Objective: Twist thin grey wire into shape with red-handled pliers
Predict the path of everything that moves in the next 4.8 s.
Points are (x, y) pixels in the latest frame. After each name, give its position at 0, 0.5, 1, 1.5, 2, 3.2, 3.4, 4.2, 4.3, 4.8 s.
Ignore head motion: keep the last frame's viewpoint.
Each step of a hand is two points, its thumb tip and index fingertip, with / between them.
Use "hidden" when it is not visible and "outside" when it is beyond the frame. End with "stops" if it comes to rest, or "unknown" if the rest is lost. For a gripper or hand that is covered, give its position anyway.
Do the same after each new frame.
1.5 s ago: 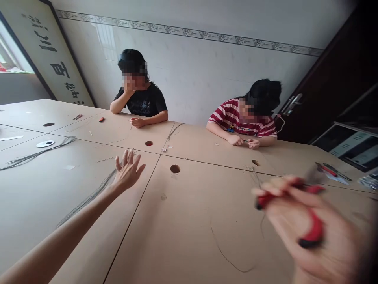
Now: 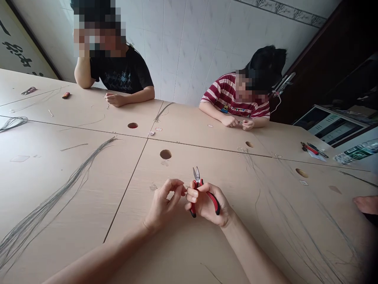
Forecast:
red-handled pliers: (200, 191) (201, 193) (215, 191) (203, 185) (204, 185) (202, 187) (204, 186) (201, 186) (199, 187) (205, 184)
left hand: (180, 188)/(182, 189) (184, 191)/(188, 193) (184, 192)/(185, 195) (185, 194)/(187, 197) (186, 195)/(188, 190) (185, 195)/(185, 199) (182, 192)/(184, 191) (185, 191)/(187, 192) (184, 190)/(186, 194) (184, 191)/(183, 197)
right hand: (198, 190)/(194, 187) (200, 192)/(195, 189) (204, 190)/(202, 189) (195, 191)/(195, 190) (193, 190)/(194, 189) (192, 192)/(193, 190) (192, 191)/(193, 190) (189, 190)/(190, 188) (188, 190)/(190, 189) (195, 189)/(195, 186)

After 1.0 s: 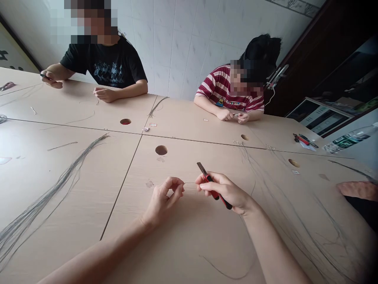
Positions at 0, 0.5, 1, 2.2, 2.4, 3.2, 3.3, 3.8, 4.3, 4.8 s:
red-handled pliers: (211, 185) (199, 179) (200, 179) (198, 181) (200, 180) (197, 181) (196, 181) (202, 178) (195, 185) (199, 179)
right hand: (200, 184)/(198, 183) (192, 185)/(191, 185) (189, 185)/(190, 183) (188, 187)/(189, 185) (188, 186)/(189, 184) (185, 185)/(187, 183) (184, 185)/(186, 183) (191, 183)/(191, 181) (192, 189)/(190, 190) (190, 185)/(190, 183)

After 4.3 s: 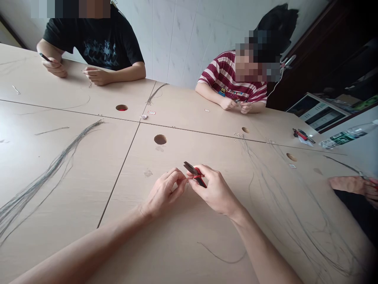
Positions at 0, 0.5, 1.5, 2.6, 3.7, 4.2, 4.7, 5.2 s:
red-handled pliers: (196, 175) (200, 170) (199, 172) (202, 170) (201, 171) (202, 171) (200, 174) (199, 175)
left hand: (183, 181)/(184, 186) (179, 174)/(184, 176) (183, 183)/(184, 187) (180, 179)/(182, 182) (182, 180)/(183, 183) (181, 180)/(183, 184) stops

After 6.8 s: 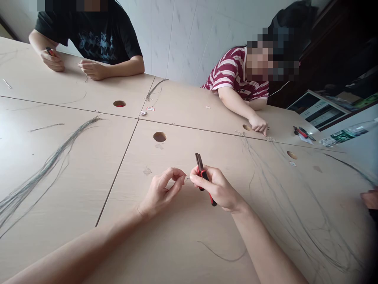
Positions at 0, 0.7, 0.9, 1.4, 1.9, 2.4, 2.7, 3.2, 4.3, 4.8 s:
thin grey wire piece: (188, 177) (188, 178) (188, 178) (185, 179) (185, 179) (186, 176) (185, 180) (186, 179) (191, 181) (193, 183)
left hand: (180, 179)/(184, 181) (183, 180)/(185, 183) (182, 180)/(183, 184) (180, 179)/(180, 184) (181, 179)/(181, 186) (181, 178)/(180, 184) (182, 177)/(180, 183) (181, 178)/(180, 184) (186, 184)/(186, 190) (188, 185)/(189, 190)

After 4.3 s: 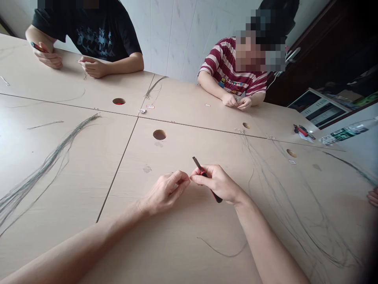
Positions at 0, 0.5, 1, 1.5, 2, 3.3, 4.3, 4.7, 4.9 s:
red-handled pliers: (204, 176) (205, 179) (204, 180) (207, 179) (204, 177) (229, 128) (234, 128) stops
thin grey wire piece: (190, 178) (193, 181) (192, 180) (190, 176) (188, 176) (206, 120) (209, 119) (215, 121) (210, 122)
left hand: (185, 182)/(186, 187) (187, 183)/(188, 187) (187, 183)/(190, 190) (183, 176)/(183, 181) (184, 176)/(184, 181) (204, 116)/(202, 116) (205, 119)/(206, 114) (211, 122)/(205, 123) (207, 120)/(203, 123)
right hand: (190, 177)/(195, 182) (190, 179)/(196, 183) (191, 178)/(195, 183) (193, 179)/(196, 182) (189, 175)/(192, 179) (210, 116)/(214, 127) (215, 117)/(221, 130) (220, 117)/(224, 130) (217, 118)/(220, 131)

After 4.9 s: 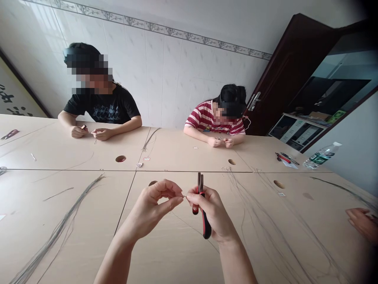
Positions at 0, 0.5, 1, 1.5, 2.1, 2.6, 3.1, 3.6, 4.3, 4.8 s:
left hand: (182, 197)/(181, 197) (182, 198)/(181, 202) (181, 194)/(180, 201) (180, 195)/(179, 202) (177, 197)/(178, 204) (177, 199)/(177, 208) (181, 202)/(181, 199) (179, 198)/(179, 200) (178, 198)/(178, 205) (173, 200)/(175, 206)
right hand: (188, 195)/(191, 203) (185, 195)/(189, 204) (184, 195)/(188, 204) (182, 197)/(183, 200) (184, 194)/(186, 203) (182, 198)/(187, 207) (185, 194)/(189, 203) (185, 192)/(190, 202) (184, 194)/(188, 204) (183, 195)/(187, 205)

